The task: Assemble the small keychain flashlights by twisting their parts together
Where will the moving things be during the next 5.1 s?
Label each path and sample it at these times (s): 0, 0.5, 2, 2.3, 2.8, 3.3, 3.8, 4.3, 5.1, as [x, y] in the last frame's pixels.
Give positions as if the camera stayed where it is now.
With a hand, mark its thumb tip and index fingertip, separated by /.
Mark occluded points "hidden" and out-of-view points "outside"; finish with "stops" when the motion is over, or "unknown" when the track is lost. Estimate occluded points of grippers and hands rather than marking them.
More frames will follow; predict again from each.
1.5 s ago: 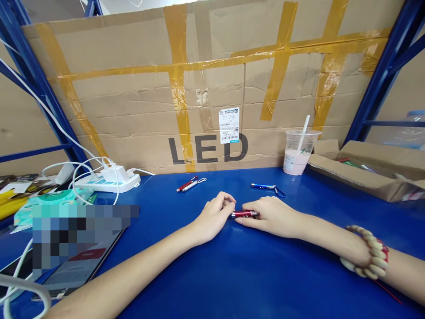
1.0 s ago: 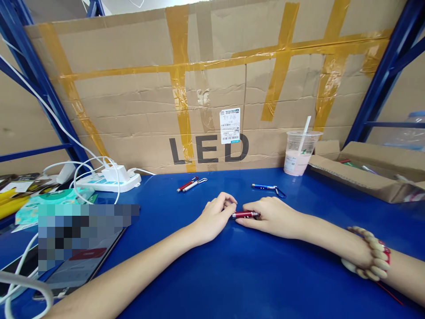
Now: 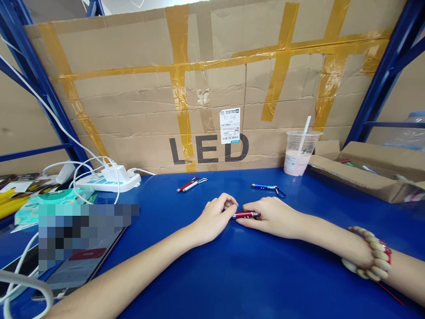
left hand: [236, 203]/[239, 208] [237, 205]/[239, 210] [237, 208]/[240, 213] [237, 208]/[240, 213] stops

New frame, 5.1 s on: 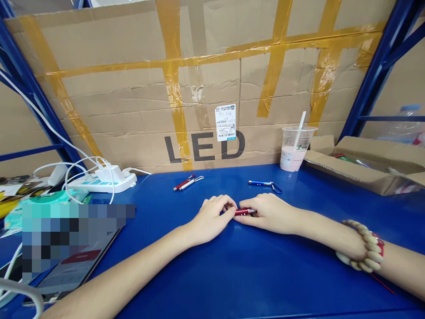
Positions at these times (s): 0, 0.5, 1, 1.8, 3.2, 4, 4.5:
left hand: [235, 206]/[238, 213] [237, 207]/[238, 215] [236, 207]/[238, 215] [239, 209]/[238, 217] [240, 211]/[239, 217] [240, 212]/[239, 217] [241, 214]/[239, 217]

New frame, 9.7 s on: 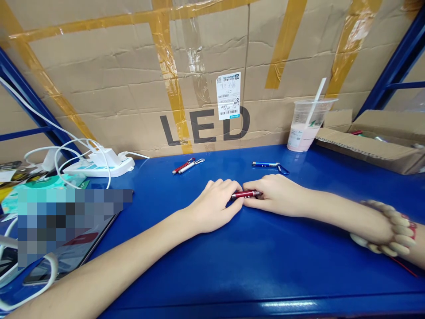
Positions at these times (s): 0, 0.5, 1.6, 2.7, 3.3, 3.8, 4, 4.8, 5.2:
left hand: [244, 198]/[243, 200] [244, 199]/[242, 200] [244, 198]/[243, 200] [241, 188]/[238, 199] [239, 183]/[237, 196] [240, 183]/[236, 203] stops

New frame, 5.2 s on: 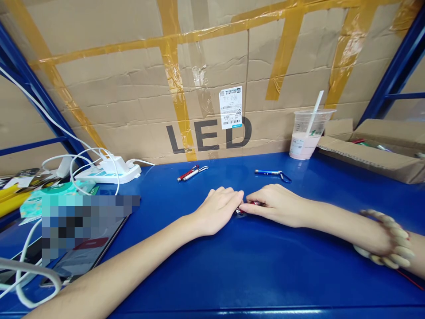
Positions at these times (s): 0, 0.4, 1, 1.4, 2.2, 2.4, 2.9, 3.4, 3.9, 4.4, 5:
left hand: [243, 193]/[238, 213] [244, 194]/[239, 214] [247, 197]/[238, 213] [245, 197]/[238, 213] [244, 199]/[240, 213] stops

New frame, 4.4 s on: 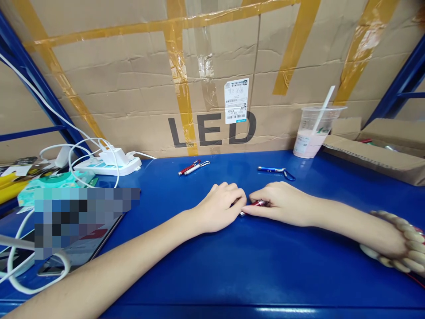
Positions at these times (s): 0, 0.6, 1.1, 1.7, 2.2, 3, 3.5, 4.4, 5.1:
red keychain flashlight: [254, 206] [254, 206] [255, 206] [255, 205] [252, 198] [255, 192] [252, 188] [252, 195] [253, 194]
left hand: [247, 197]/[242, 210] [246, 197]/[243, 210] [246, 197]/[242, 210] [246, 198]/[240, 210] [245, 190]/[237, 208] [246, 188]/[239, 205] [238, 174]/[242, 195] [245, 183]/[246, 199] [245, 184]/[248, 200]
right hand: [244, 209]/[264, 215] [244, 210]/[265, 215] [244, 209]/[265, 213] [244, 209]/[264, 215] [241, 202]/[247, 207] [242, 197]/[253, 204] [242, 194]/[255, 197] [242, 200]/[243, 201] [243, 200]/[245, 203]

